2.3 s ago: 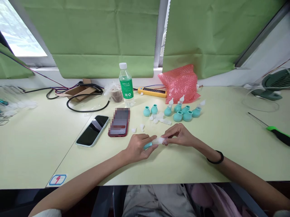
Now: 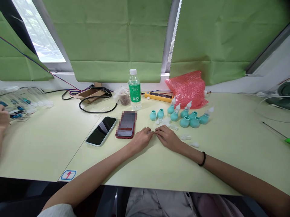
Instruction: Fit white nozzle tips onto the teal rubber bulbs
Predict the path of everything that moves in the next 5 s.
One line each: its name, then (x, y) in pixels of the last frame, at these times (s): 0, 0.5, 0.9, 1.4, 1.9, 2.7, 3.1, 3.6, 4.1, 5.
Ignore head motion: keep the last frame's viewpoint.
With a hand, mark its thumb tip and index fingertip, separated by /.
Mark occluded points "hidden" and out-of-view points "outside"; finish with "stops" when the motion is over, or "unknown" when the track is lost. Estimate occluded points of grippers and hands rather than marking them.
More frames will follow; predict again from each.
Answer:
left hand: (152, 135)/(155, 134) (151, 129)/(155, 128) (151, 133)/(155, 129) (152, 134)/(154, 130) (151, 133)/(153, 131) (156, 136)/(158, 134) (155, 136)/(157, 134) (157, 135)/(158, 134) (157, 134)/(159, 135) (158, 135)/(159, 136)
right hand: (158, 135)/(154, 134) (161, 134)/(157, 133) (161, 131)/(158, 122) (162, 130)/(158, 123) (161, 135)/(157, 133) (164, 135)/(160, 130) (157, 151)/(153, 146) (161, 142)/(159, 137) (161, 140)/(157, 137) (161, 140)/(160, 135)

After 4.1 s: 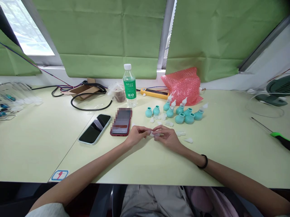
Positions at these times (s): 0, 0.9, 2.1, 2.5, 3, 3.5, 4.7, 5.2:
teal rubber bulb: (149, 112) (149, 112) (149, 112) (149, 112) (149, 112) (148, 112) (166, 132) (169, 128)
clear plastic connector tube: (155, 134) (156, 133) (156, 134) (153, 136) (153, 137) (148, 126) (166, 161) (160, 147)
left hand: (152, 131)/(154, 132) (152, 132)/(154, 133) (151, 138)/(159, 133) (156, 137)/(158, 133) (156, 137)/(156, 143) (147, 123)/(153, 128) (162, 161)/(169, 148) (158, 148)/(163, 145)
right hand: (156, 137)/(152, 134) (156, 136)/(155, 132) (155, 137)/(156, 132) (156, 139)/(155, 134) (156, 141)/(153, 133) (146, 112)/(150, 109) (161, 131)/(162, 128) (167, 125)/(167, 125)

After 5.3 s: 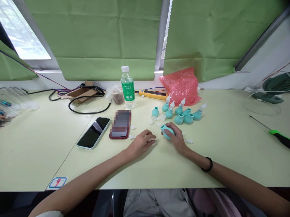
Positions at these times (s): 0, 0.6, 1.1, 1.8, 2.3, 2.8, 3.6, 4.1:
teal rubber bulb: (168, 132) (164, 139) (161, 143) (163, 143) (165, 137) (165, 137) (165, 140) (167, 141)
white nozzle tip: (133, 127) (133, 127) (133, 127) (133, 127) (139, 127) (145, 126) (150, 132) (151, 134)
clear plastic connector tube: (159, 147) (153, 135) (153, 142) (154, 138) (156, 134) (155, 133) (156, 135) (156, 136)
left hand: (154, 142)/(158, 140) (153, 138)/(155, 132) (154, 145)/(149, 145) (154, 146)/(153, 144) (137, 127)/(135, 126) (147, 128)/(147, 123) (149, 129)/(149, 132) (151, 136)/(154, 133)
right hand: (164, 130)/(164, 129) (157, 141)/(159, 136) (162, 142)/(158, 140) (160, 149)/(158, 148) (157, 139)/(159, 138) (158, 139)/(159, 137) (159, 140)/(159, 137) (161, 141)/(160, 137)

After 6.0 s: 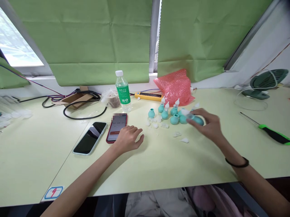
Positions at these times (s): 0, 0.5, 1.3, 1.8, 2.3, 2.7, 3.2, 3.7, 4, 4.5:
teal rubber bulb: (197, 121) (202, 121) stops
white nozzle tip: (185, 112) (210, 111) stops
clear plastic connector tube: (190, 116) (207, 115) stops
clear plastic connector tube: (177, 134) (177, 134) (177, 134) (176, 135) (159, 135) (160, 131) (159, 130) stops
left hand: (143, 136)/(143, 132) (131, 145)/(135, 138) (147, 135)/(146, 134) (147, 130)/(151, 128) (146, 133)/(150, 126) (148, 132)/(152, 127) (147, 131)/(149, 132) (148, 131)/(151, 127) (147, 131)/(149, 131) (149, 131)/(150, 128)
right hand: (188, 121)/(190, 115) (207, 119)/(207, 117) (212, 116)/(219, 108) (177, 138)/(174, 133) (158, 137)/(157, 133) (161, 128)/(157, 126) stops

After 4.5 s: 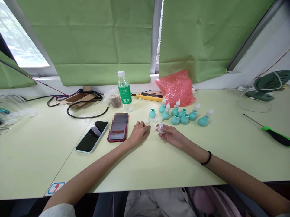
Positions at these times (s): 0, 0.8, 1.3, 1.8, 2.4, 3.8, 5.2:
teal rubber bulb: (175, 120) (175, 120) (175, 120) (175, 120) (175, 120) (175, 120) (165, 139)
clear plastic connector tube: (160, 128) (158, 130) (158, 131) (159, 130) (159, 130) (156, 133) (159, 138)
left hand: (149, 130)/(151, 127) (155, 133)/(154, 129) (155, 133)/(156, 131) (156, 136)/(160, 128) (154, 132)/(157, 125) (154, 132)/(156, 131) (162, 140)/(164, 137)
right hand: (162, 129)/(159, 126) (160, 132)/(156, 129) (160, 132)/(158, 130) (161, 130)/(159, 128) (161, 131)/(160, 126) (174, 120)/(178, 114) (166, 139)/(166, 141)

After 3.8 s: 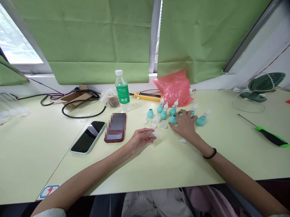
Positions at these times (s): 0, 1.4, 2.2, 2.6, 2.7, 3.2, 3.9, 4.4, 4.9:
teal rubber bulb: (173, 120) (163, 139) (164, 142) (165, 137) (165, 138) (163, 138) (163, 140) (165, 145) (174, 123)
white nozzle tip: hidden (141, 131) (145, 129) (146, 128) (146, 128) (153, 129) (153, 131) (153, 132) (173, 110)
clear plastic connector tube: (154, 134) (157, 138) (160, 140) (162, 134) (161, 134) (156, 133) (156, 135) (156, 136) (173, 116)
left hand: (152, 133)/(154, 131) (160, 141)/(162, 138) (152, 139)/(157, 131) (145, 131)/(145, 131) (148, 129)/(149, 128) (152, 128)/(153, 127) (153, 130)/(156, 130) (152, 130)/(156, 132) (151, 124)/(152, 122)
right hand: (172, 121)/(176, 114) (164, 140)/(164, 141) (157, 145)/(162, 147) (157, 138)/(164, 141) (157, 139)/(164, 141) (157, 138)/(161, 141) (156, 140)/(159, 142) (156, 141)/(159, 145) (171, 119)/(172, 120)

